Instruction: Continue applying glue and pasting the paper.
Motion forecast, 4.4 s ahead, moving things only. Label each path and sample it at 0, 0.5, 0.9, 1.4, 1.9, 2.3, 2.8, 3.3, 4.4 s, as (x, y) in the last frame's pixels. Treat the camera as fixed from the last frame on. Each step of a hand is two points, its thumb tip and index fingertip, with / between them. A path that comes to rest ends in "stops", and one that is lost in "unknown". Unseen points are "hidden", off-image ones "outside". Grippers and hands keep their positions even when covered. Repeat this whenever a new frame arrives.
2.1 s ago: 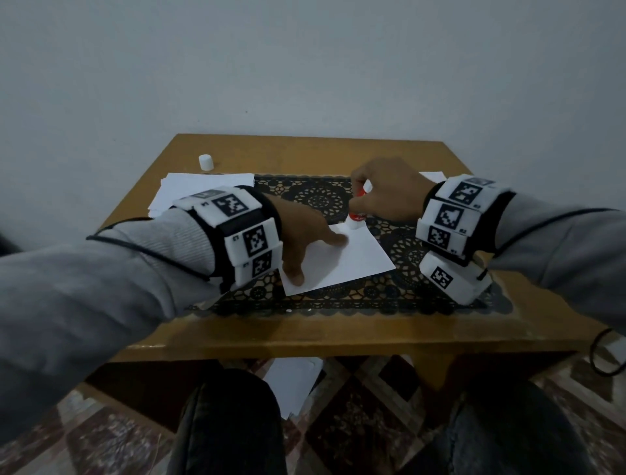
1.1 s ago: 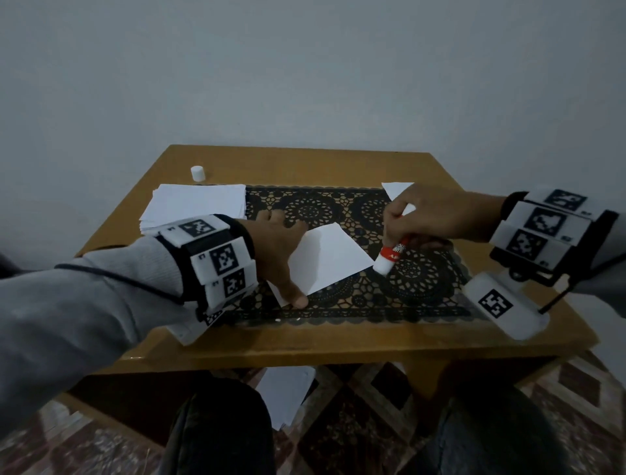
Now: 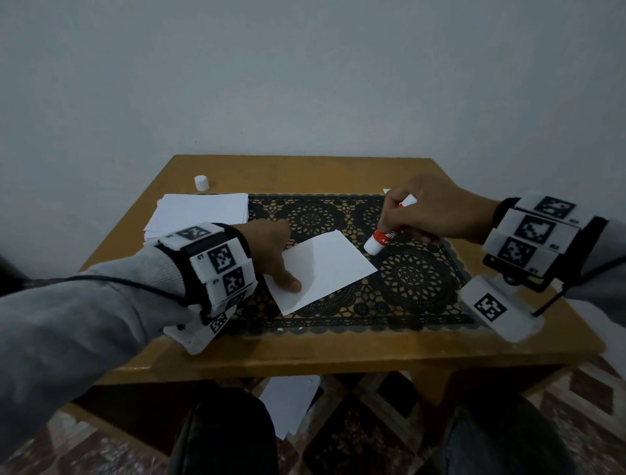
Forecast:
red and white glue stick: (382, 236) (386, 236) (365, 239) (320, 231) (315, 246) (317, 294) (338, 286) (342, 233) (318, 295)
white paper sheet: (317, 268) (323, 263) (296, 282) (298, 281) (295, 284) (295, 284) (282, 278) (292, 277) (287, 279)
left hand: (301, 287)/(283, 244) (306, 243)/(297, 235) (278, 268)/(308, 262) (297, 283)/(297, 260) (297, 284)/(308, 249) (296, 282)/(307, 248) (272, 251)/(298, 254) (273, 264)/(283, 254) (287, 275)/(286, 259)
right hand: (377, 223)/(387, 232) (378, 221)/(387, 232) (358, 226)/(369, 233) (317, 218)/(326, 222) (313, 228)/(327, 232) (307, 276)/(322, 279) (327, 273)/(346, 277) (338, 215)/(351, 222) (311, 285)/(323, 284)

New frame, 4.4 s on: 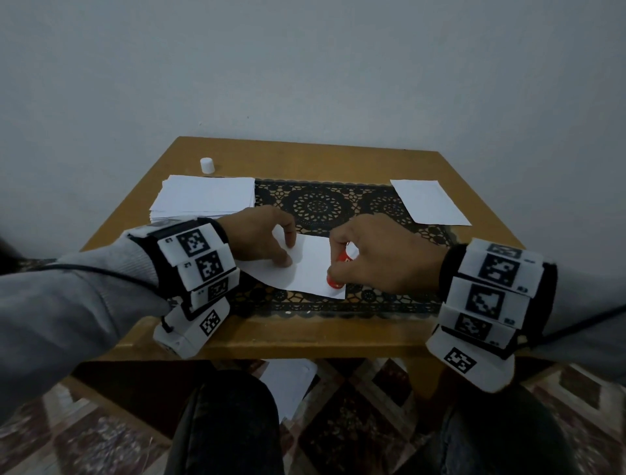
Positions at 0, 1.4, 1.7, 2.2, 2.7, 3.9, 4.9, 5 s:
red and white glue stick: (337, 274) (327, 156) (327, 156) stops
white paper sheet: (296, 264) (296, 264) (296, 264) (307, 265) (308, 268) (310, 290) hidden hidden
white paper sheet: (429, 202) hidden hidden (427, 201) (425, 200) (318, 246) (310, 266) (310, 266)
left hand: (294, 260)/(294, 244) (297, 261)/(293, 244) (296, 261)/(291, 245) (278, 242)/(297, 237) (287, 257)/(287, 245) (269, 228)/(260, 242) (267, 250)/(255, 255) (268, 252)/(256, 254)
right hand: (321, 270)/(332, 270) (324, 170)/(332, 159) (322, 164)/(340, 151) (419, 198)/(445, 193) (433, 213)/(460, 205) (357, 236)/(356, 237) (346, 254)/(364, 264) (345, 255)/(365, 263)

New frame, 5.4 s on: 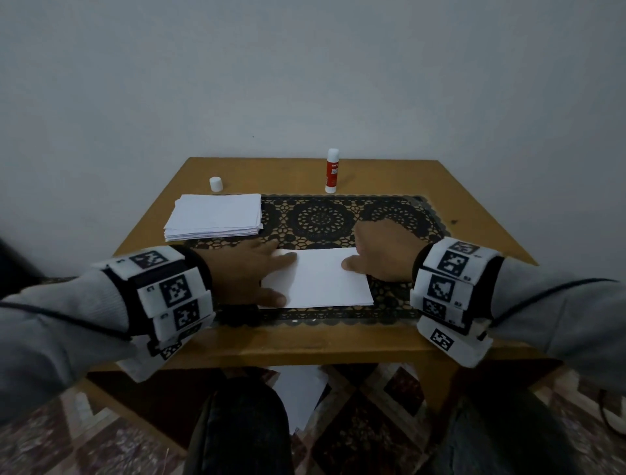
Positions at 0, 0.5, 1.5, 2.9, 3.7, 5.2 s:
left hand: (286, 300)/(295, 252) (285, 305)/(294, 254) (291, 304)/(292, 252) (298, 294)/(293, 240) (276, 257)/(281, 228) (286, 275)/(291, 240)
right hand: (340, 260)/(363, 252) (333, 353)/(339, 282) (341, 298)/(339, 245) (346, 290)/(339, 240) (343, 282)/(338, 240) (337, 275)/(336, 237)

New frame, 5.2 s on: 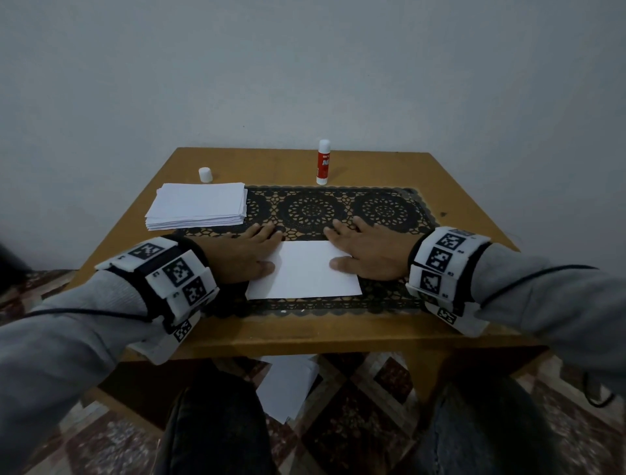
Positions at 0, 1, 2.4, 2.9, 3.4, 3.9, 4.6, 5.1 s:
left hand: (275, 266)/(281, 231) (283, 298)/(286, 234) (268, 270)/(283, 231) (277, 299)/(268, 248) (318, 299)/(319, 258) (312, 300)/(301, 251) (281, 289)/(272, 239) (328, 296)/(324, 249)
right hand: (327, 266)/(326, 228) (331, 285)/(335, 232) (324, 334)/(321, 276) (341, 285)/(337, 244) (339, 285)/(336, 243) (325, 292)/(328, 244) (307, 286)/(306, 238) (348, 286)/(344, 240)

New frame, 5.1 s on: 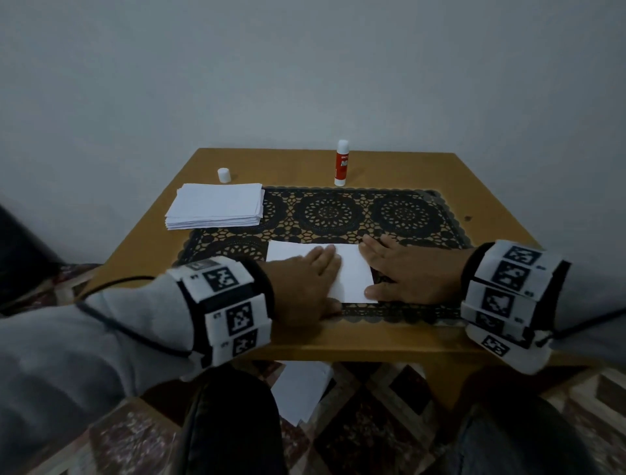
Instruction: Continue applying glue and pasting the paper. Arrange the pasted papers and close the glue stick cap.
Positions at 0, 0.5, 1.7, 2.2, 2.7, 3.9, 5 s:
white paper sheet: (325, 271) (316, 273) hidden hidden (237, 171) (337, 208) (333, 208)
stack of white papers: (216, 206) (216, 206) (216, 206) (228, 191) (239, 176) (337, 210) (333, 208)
left hand: (343, 302)/(340, 253) (293, 262)/(282, 237) unknown
right hand: (364, 292)/(361, 244) (364, 293)/(377, 237) unknown

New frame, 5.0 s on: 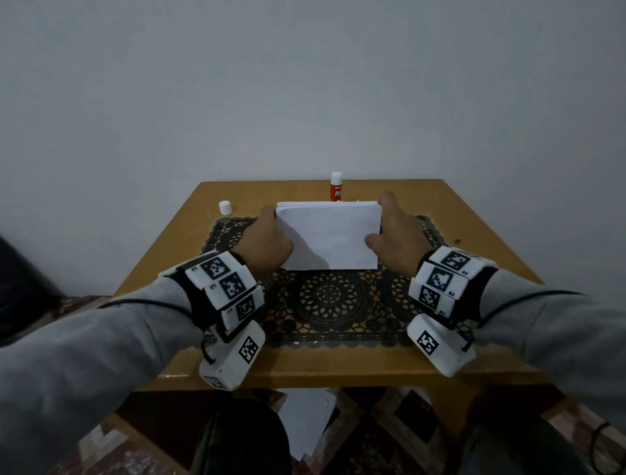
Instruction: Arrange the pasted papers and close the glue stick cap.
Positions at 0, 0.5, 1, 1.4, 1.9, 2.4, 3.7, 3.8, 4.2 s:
red and white glue stick: (335, 192) (335, 192) (335, 192) (335, 192) (335, 193) (318, 181) (292, 211) (291, 215) (292, 208)
white paper sheet: (329, 236) (323, 257) (323, 259) stops
stack of white papers: (329, 236) (323, 259) (323, 261) stops
left hand: (285, 241)/(282, 221) (285, 259)/(281, 227) (284, 261)/(285, 238) (279, 244)/(279, 236) (280, 214)/(281, 205) (302, 192)/(300, 191) (304, 207)/(308, 223) (302, 209)/(307, 223) (303, 202)/(306, 217)
right hand: (367, 235)/(371, 207) (360, 259)/(362, 243) (366, 249)/(367, 240) (373, 229)/(374, 234) (331, 200)/(341, 192) (312, 194)/(320, 192) (306, 232)/(303, 248) (310, 234)/(308, 249) (310, 234)/(303, 241)

